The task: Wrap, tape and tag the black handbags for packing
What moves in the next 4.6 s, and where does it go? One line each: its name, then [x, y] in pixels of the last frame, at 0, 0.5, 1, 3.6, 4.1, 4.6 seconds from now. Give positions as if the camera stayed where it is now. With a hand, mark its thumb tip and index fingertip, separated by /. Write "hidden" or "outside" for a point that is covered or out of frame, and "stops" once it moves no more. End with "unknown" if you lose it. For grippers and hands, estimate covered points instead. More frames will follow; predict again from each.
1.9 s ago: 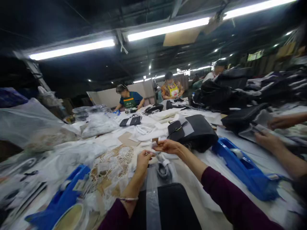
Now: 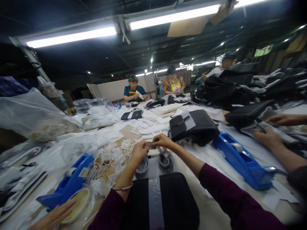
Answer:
black handbag with white wrapping band: [161, 200] [161, 200] [161, 200] [144, 153] [125, 142] [110, 134]
brown hang tag with string: [151, 145] [163, 142] [169, 144] hidden hidden hidden
left hand: [149, 149]/[147, 147] [153, 145]/[155, 138] [160, 148]/[162, 145] unknown
right hand: [153, 146]/[152, 145] [158, 146]/[159, 150] [164, 145]/[162, 145] [148, 139]/[152, 136] unknown

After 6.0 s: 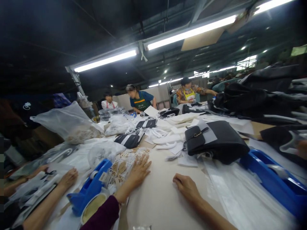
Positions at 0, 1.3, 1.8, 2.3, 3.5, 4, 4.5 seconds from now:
black handbag with buckle and wrapped handles: [216, 141] [216, 141] [216, 141] [221, 132] [164, 147] [184, 201] [185, 193]
left hand: [148, 171]/[151, 163] [168, 177]/[171, 171] [175, 182]/[170, 178] [174, 183]/[171, 178] unknown
right hand: [176, 180]/[174, 183] [197, 146]/[193, 141] [202, 150]/[193, 148] [202, 136]/[195, 136] [187, 133]/[187, 130] [181, 185]/[180, 186] unknown

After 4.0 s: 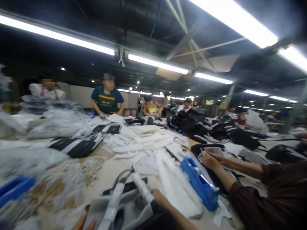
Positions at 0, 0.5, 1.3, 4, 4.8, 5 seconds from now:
black handbag with buckle and wrapped handles: [134, 216] [135, 206] [135, 195] [137, 186] [126, 218] [126, 218]

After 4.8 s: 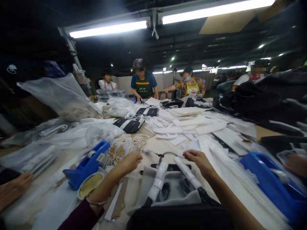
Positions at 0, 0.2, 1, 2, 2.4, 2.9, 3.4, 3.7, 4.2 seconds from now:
brown hang tag with string: hidden hidden hidden [131, 127] [151, 122] [166, 145] [173, 138] [179, 158] [200, 156]
left hand: [139, 161]/[142, 161] [137, 145]/[140, 146] [143, 131]/[141, 130] [133, 110]/[135, 114] [160, 111]/[161, 112] [174, 106]/[174, 112] [197, 105]/[195, 112] [205, 113]/[202, 117] [184, 112]/[184, 110]
right hand: [185, 153]/[184, 156] [188, 153]/[186, 155] [192, 152]/[190, 153] [196, 145]/[192, 145] [162, 128]/[158, 119] [165, 135]/[162, 136] [180, 138]/[172, 139] [185, 142]/[175, 130] [188, 136]/[182, 135]

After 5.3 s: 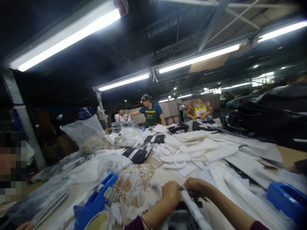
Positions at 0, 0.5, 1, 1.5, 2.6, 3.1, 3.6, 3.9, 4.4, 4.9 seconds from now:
brown hang tag with string: hidden hidden hidden hidden [194, 176] [182, 178] [196, 181] [204, 187] [210, 180] [212, 183]
left hand: [179, 194]/[181, 192] [182, 196]/[180, 193] [183, 196]/[181, 195] [179, 196]/[179, 195] [184, 176]/[180, 174] [181, 174]/[180, 168] [191, 181]/[193, 181] [190, 185]/[193, 183] [193, 189]/[194, 189] [182, 183]/[182, 179]
right hand: [187, 194]/[187, 194] [187, 194]/[187, 195] [187, 195]/[186, 196] [186, 194]/[185, 195] [193, 177]/[192, 180] [184, 183]/[186, 184] [195, 188]/[192, 180] [201, 183]/[200, 186] [208, 177]/[204, 178] [211, 180]/[207, 182]

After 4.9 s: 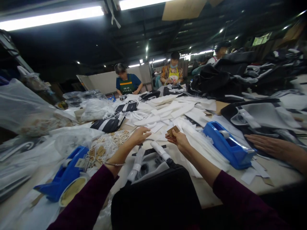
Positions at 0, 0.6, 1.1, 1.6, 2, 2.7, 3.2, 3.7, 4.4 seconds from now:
black handbag with buckle and wrapped handles: [155, 193] [155, 195] [145, 176] [147, 176] [148, 176] [149, 175] [149, 177] [151, 178] [149, 176]
left hand: [150, 137]/[151, 135] [115, 185]/[122, 180] [114, 159]/[119, 156] [152, 158]/[155, 160] [156, 159]/[158, 164] [162, 154]/[156, 158] [161, 155]/[157, 160] [156, 155]/[154, 159] [124, 172]/[118, 170]
right hand: [172, 130]/[170, 132] [183, 158]/[178, 157] [168, 149]/[165, 149] [167, 159]/[165, 156] [166, 159]/[167, 156] [168, 154]/[164, 154] [164, 157]/[165, 160] [163, 158]/[166, 159] [162, 157]/[164, 157]

